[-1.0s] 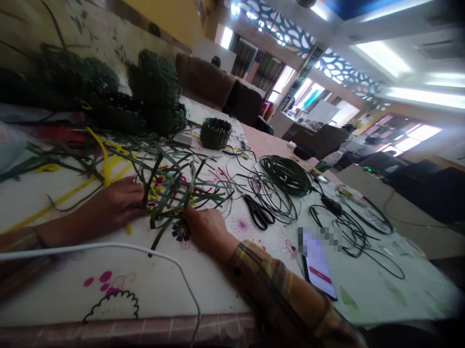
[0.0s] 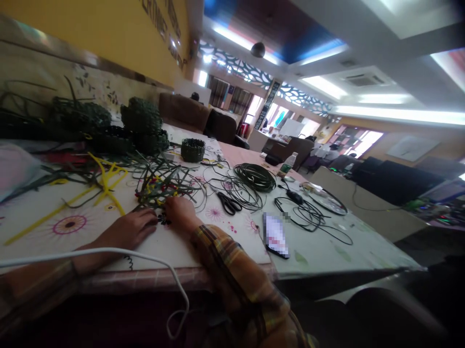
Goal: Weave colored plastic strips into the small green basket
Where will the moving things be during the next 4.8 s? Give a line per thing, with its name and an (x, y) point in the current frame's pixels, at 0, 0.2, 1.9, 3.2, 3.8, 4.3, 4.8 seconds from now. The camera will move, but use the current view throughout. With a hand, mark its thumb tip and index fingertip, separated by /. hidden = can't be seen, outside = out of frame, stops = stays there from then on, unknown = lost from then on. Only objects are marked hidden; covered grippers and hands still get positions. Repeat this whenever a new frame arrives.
left hand: (155, 225)/(157, 227) (153, 221)/(157, 213) (164, 208)/(161, 208) (165, 194)/(161, 200) (163, 186)/(157, 190) (166, 190)/(159, 194) (167, 195)/(161, 200)
right hand: (166, 205)/(167, 208) (166, 204)/(167, 208) (175, 203)/(172, 207) (162, 199)/(161, 202) (168, 193)/(167, 202) (170, 193)/(168, 198) (165, 197)/(164, 202)

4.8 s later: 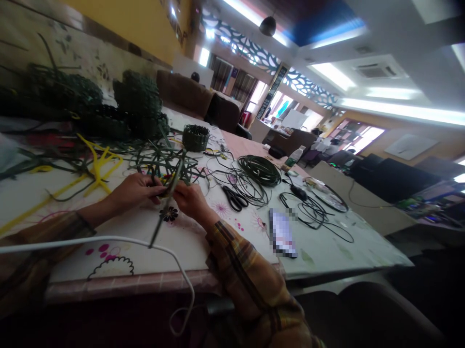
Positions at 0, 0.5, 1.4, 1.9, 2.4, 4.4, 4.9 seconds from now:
right hand: (167, 191)/(166, 196) (171, 189)/(174, 193) (173, 190)/(176, 194) (173, 193)/(174, 197) (169, 202)/(172, 207) unknown

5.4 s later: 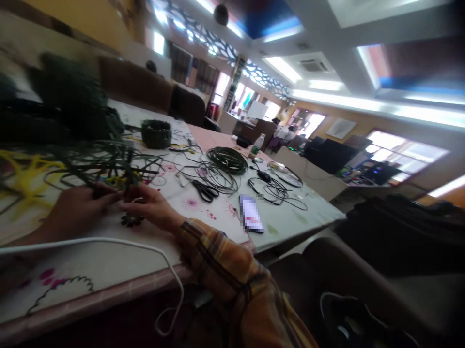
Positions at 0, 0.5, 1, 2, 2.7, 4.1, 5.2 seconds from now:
unfinished green woven basket with colored clips: (116, 177) (115, 178) (111, 179) (123, 184) stops
long thin green plastic strip: hidden (176, 194) hidden hidden (189, 203) (191, 202) (181, 221)
right hand: (113, 206)/(121, 197) (131, 188)/(126, 182) (133, 185)/(125, 177) (145, 171)/(139, 173) (129, 196)/(125, 200) (119, 193)/(127, 205) (128, 201)/(118, 193)

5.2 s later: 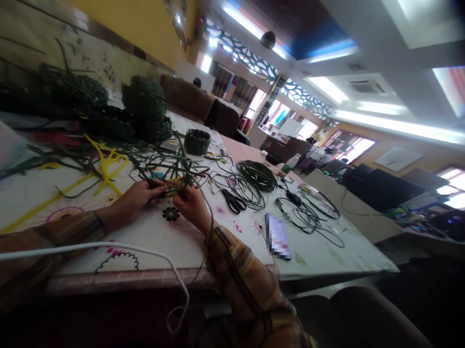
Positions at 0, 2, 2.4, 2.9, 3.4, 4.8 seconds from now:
long thin green plastic strip: (211, 224) (189, 254) (188, 257) (193, 255) hidden (198, 253)
left hand: (172, 189)/(164, 188) (168, 196)/(165, 197) (169, 193)/(165, 197) (170, 186)/(160, 190) (168, 186)/(161, 189) unknown
right hand: (173, 196)/(166, 188) (174, 200)/(166, 192) (172, 198)/(169, 199) (173, 198)/(169, 197) unknown

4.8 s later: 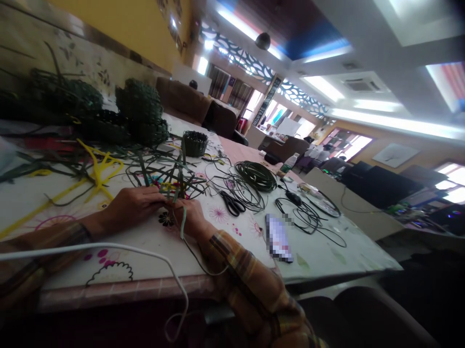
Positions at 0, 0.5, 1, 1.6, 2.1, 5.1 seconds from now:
long thin green plastic strip: (196, 259) (194, 259) (189, 260) (199, 259) (196, 250) (184, 260)
right hand: (167, 208)/(165, 207) (165, 198)/(165, 199) (164, 204)/(165, 206) (166, 195)/(168, 204) (166, 200)/(160, 202) (167, 201)/(166, 201)

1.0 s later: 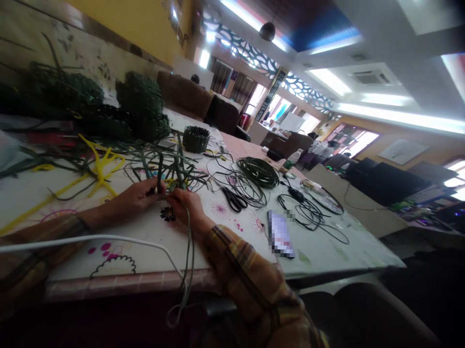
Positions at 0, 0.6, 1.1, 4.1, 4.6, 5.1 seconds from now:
unfinished green woven basket with colored clips: (169, 180) (168, 178) (168, 179) (167, 179) (167, 179) (181, 172)
long thin green plastic strip: (190, 255) (201, 254) (197, 245) (186, 255) (187, 255) (196, 240)
right hand: (166, 199)/(167, 201) (168, 190)/(169, 199) (167, 195)/(161, 197) (168, 196)/(167, 196) (170, 197)/(170, 201) (191, 186)/(189, 192)

